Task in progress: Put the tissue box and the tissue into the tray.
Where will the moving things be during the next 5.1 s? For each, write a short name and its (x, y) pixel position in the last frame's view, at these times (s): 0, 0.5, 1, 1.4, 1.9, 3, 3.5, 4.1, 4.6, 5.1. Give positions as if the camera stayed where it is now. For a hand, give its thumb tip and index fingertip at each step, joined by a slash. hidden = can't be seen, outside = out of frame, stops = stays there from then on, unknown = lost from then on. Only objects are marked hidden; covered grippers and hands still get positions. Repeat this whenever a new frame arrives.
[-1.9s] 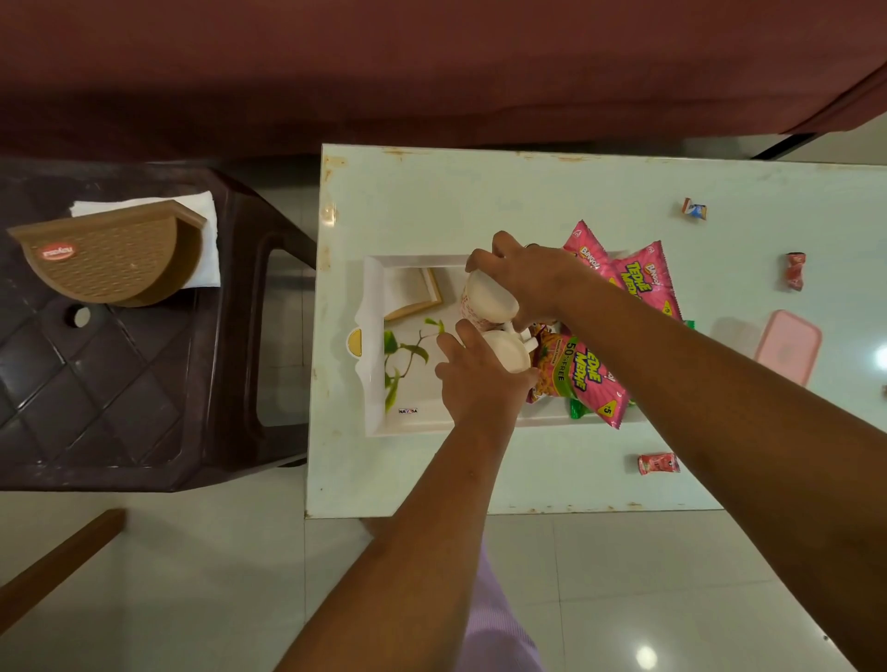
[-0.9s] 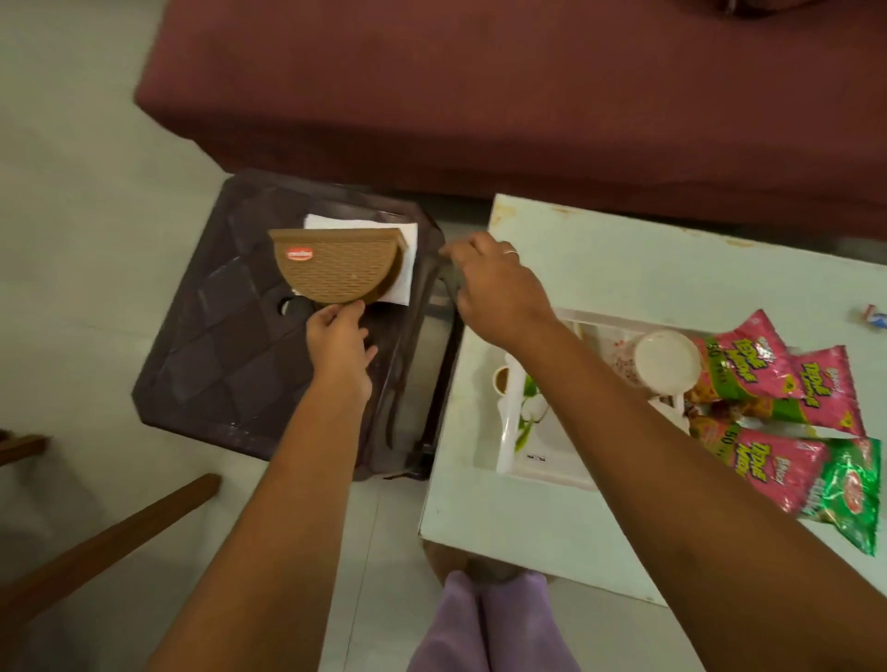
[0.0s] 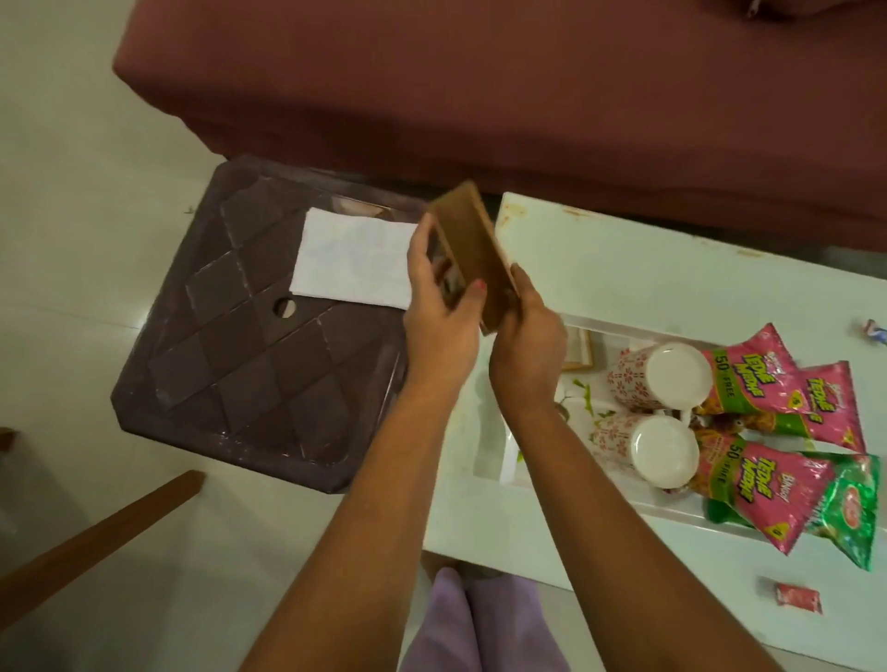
brown woven tissue holder: (471, 254) (594, 385) (591, 389) (579, 419) (579, 419) (579, 419) (579, 419) (579, 419) (583, 397) (587, 374)
white tissue: (356, 259) (356, 259) (356, 259) (356, 259) (362, 257) (487, 309) (552, 359) (601, 370) (585, 393) (589, 392)
left hand: (493, 287)/(452, 225) (588, 412)/(574, 372) (572, 405)/(564, 375) (417, 326)/(410, 303) (318, 291)/(296, 267) (464, 334)/(444, 296) (535, 347)/(508, 311) (624, 337)/(584, 281) (584, 389)/(573, 376) (599, 391)/(585, 382)
right hand: (522, 308)/(524, 274) (600, 422)/(581, 412) (573, 423)/(614, 384) (493, 325)/(501, 282) (398, 280)/(430, 266) (539, 337)/(534, 300) (591, 381)/(609, 331) (584, 379)/(596, 346) (591, 382)/(597, 375) (616, 393)/(632, 368)

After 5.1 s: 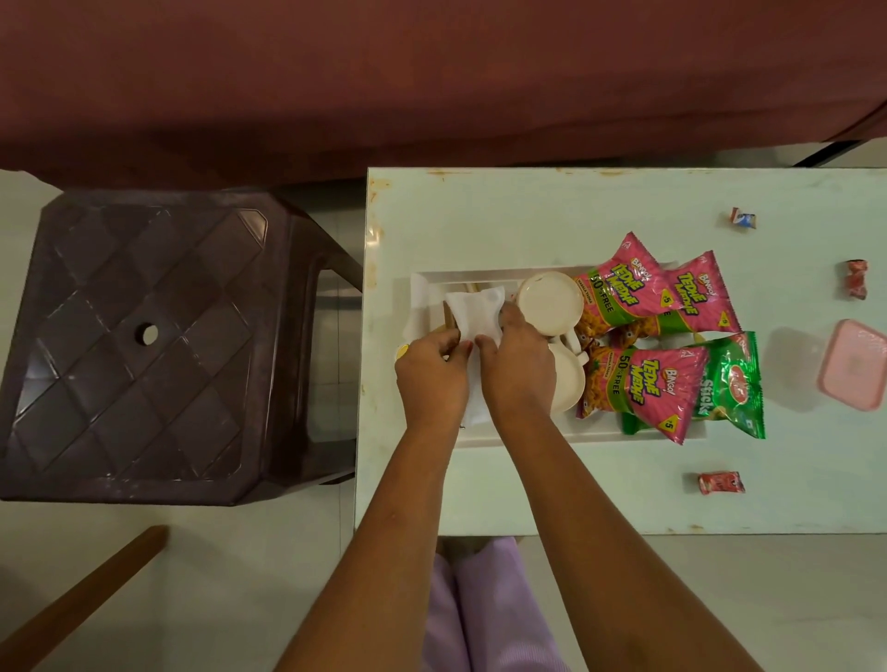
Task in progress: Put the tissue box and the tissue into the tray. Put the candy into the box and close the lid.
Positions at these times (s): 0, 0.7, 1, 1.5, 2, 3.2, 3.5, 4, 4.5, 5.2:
brown woven tissue holder: (450, 321) (452, 335) (451, 333) (453, 334) (454, 332) (569, 326) stops
white tissue: (475, 339) (467, 344) (467, 357) (464, 360) (471, 359) (557, 323) stops
white serving tray: (559, 355) (559, 355) (559, 355) (559, 355) (559, 355) (557, 359) (565, 356) (630, 343) stops
clear plastic box: (822, 366) (822, 366) (822, 366) (822, 366) (822, 366) (822, 366) (822, 366) (822, 366) (822, 366) outside
pink plastic lid: (854, 364) (854, 364) (854, 364) (854, 364) (854, 364) (854, 364) (854, 364) (854, 364) (854, 364) outside
left hand: (467, 334)/(459, 330) (462, 329)/(452, 328) (463, 331)/(448, 324) (456, 335)/(444, 327) (461, 331)/(438, 319) (438, 313)/(404, 336) (426, 301)/(433, 315) (490, 281)/(491, 309) (598, 272)/(557, 260) outside
right hand: (490, 333)/(503, 306) (483, 339)/(482, 314) (484, 327)/(477, 308) (487, 327)/(480, 314) (491, 324)/(488, 312) (759, 311)/(693, 343) (765, 301)/(684, 336) (851, 293)/(757, 319) (875, 330)/outside outside

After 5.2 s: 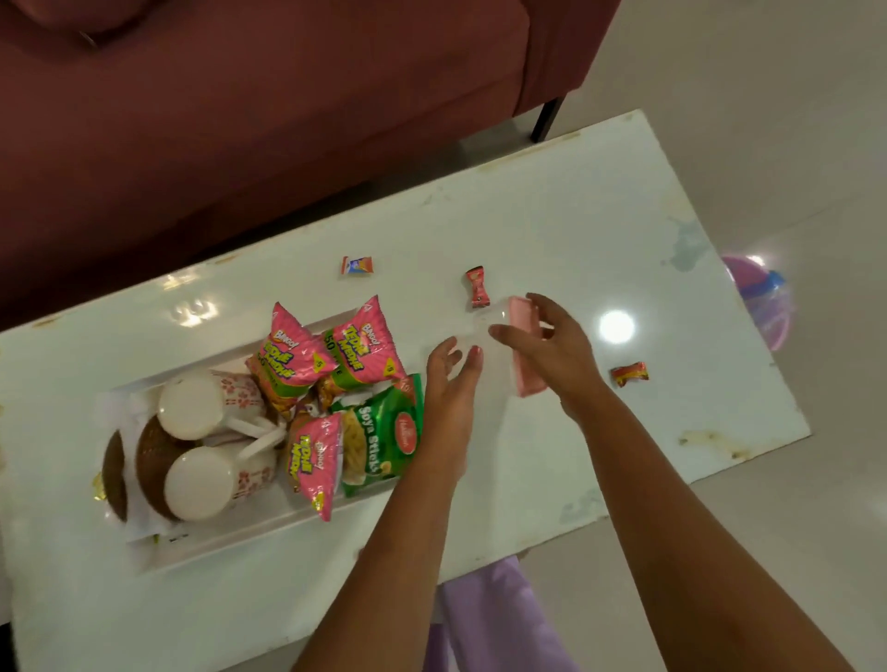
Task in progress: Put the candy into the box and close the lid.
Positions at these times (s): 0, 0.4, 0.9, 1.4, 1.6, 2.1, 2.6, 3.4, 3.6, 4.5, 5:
clear plastic box: (492, 349) (513, 353) (499, 383) (494, 403) (489, 392) (491, 386) stops
pink plastic lid: (525, 346) (545, 327) (535, 358) (549, 361) stops
pinkish-red wrapped candy: (381, 551) (381, 551) (381, 551) (381, 551) (381, 551) (381, 551) (419, 515) (506, 391) (503, 383) stops
dark red wrapped candy: (477, 287) (477, 287) (477, 287) (477, 287) (477, 287) (477, 287) (477, 287) (477, 287) (477, 287) (493, 280) (499, 376)
blue wrapped candy: (358, 265) (358, 265) (358, 265) (358, 265) (358, 265) (358, 265) (358, 265) (358, 265) (358, 265) (372, 264) (476, 340)
left hand: (481, 348)/(468, 338) (486, 317)/(494, 326) (463, 362)/(501, 368) (473, 394)/(470, 394) (483, 382)/(464, 382) (455, 539)/(447, 504) (414, 527)/(411, 497) (484, 399)/(484, 377) (466, 367)/(470, 344) (368, 275)/(356, 256) (486, 349)/(478, 327)
right hand: (492, 326)/(527, 294) (529, 303)/(510, 322) (562, 337)/(545, 334) (586, 342)/(577, 326) (641, 371)/(621, 339) (636, 403)/(615, 374) (506, 401)/(492, 387) (519, 386)/(508, 373) (509, 360)/(510, 348) (493, 287)/(497, 265) (492, 387)/(496, 370)

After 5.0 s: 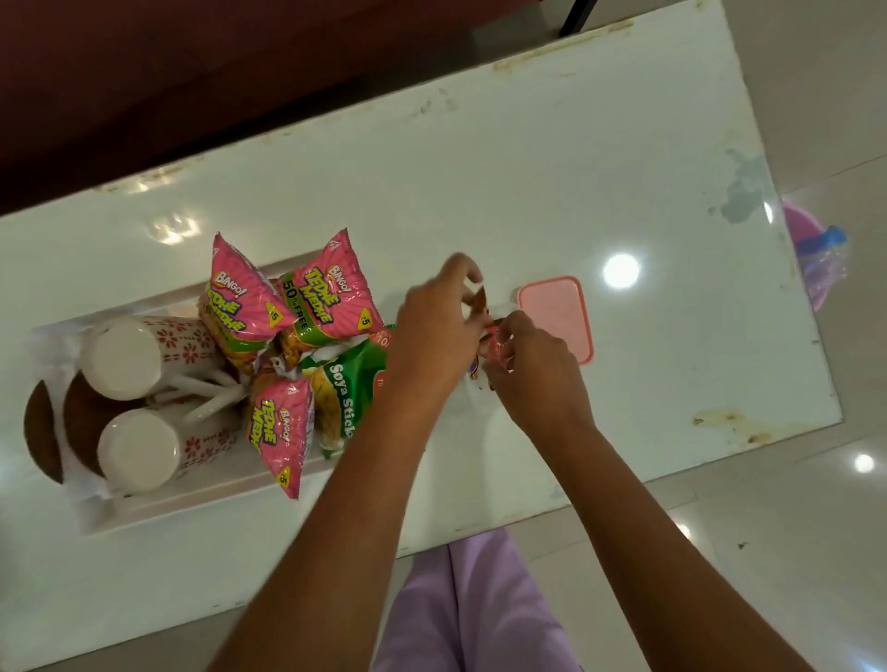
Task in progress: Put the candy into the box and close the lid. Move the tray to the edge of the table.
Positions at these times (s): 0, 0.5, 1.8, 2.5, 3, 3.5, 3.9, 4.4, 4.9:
clear plastic box: (492, 346) (498, 358) (483, 371) (488, 362) (496, 363) (500, 359) (462, 328) (443, 328) (432, 348)
pink plastic lid: (557, 319) (552, 325) (495, 362) (500, 354) (504, 357) (507, 353) (468, 320) (451, 322) (440, 341)
dark red wrapped candy: (499, 344) (492, 367) hidden hidden hidden hidden hidden hidden hidden
blue wrapped candy: (475, 301) (499, 351) hidden hidden hidden hidden hidden hidden hidden
left hand: (486, 311)/(479, 284) (476, 353)/(475, 325) (481, 364)/(476, 341) (477, 368)/(463, 326) (480, 371)/(464, 321) (480, 363)/(463, 334) (489, 390)/(446, 369) (464, 455)/(465, 427) (4, 572)/(32, 553)
right hand: (489, 354)/(497, 334) (566, 345)/(572, 329) (510, 375)/(531, 331) (544, 347)/(535, 327) (536, 343)/(538, 350) (535, 341)/(540, 352) (502, 308)/(505, 316) (487, 309)/(492, 313) (455, 407)/(430, 407)

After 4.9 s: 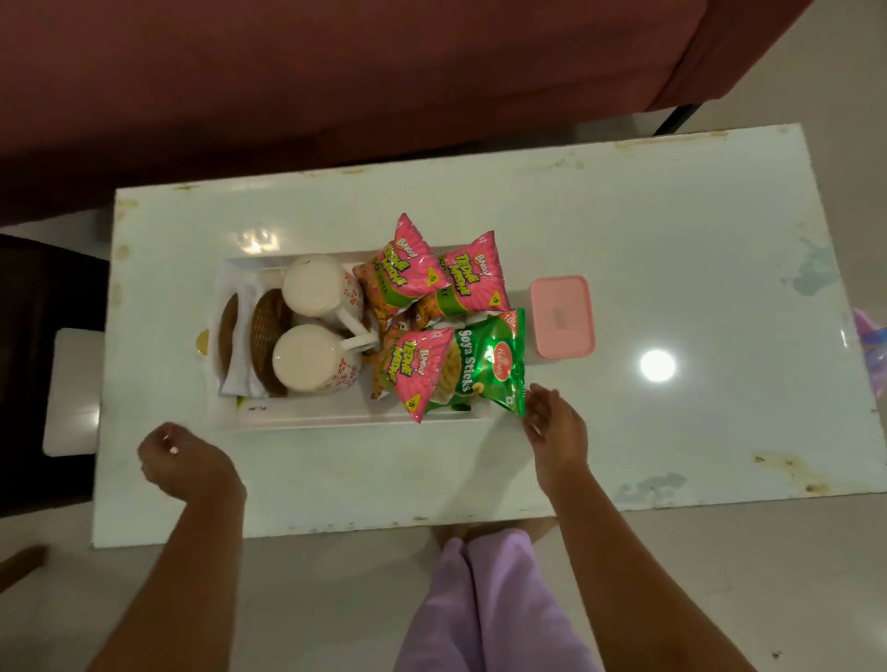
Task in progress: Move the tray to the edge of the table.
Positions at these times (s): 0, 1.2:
white serving tray: (358, 339) (379, 345)
left hand: (174, 427)/(184, 426) (216, 366)/(235, 378)
right hand: (549, 390)/(527, 385) (557, 358)/(529, 363)

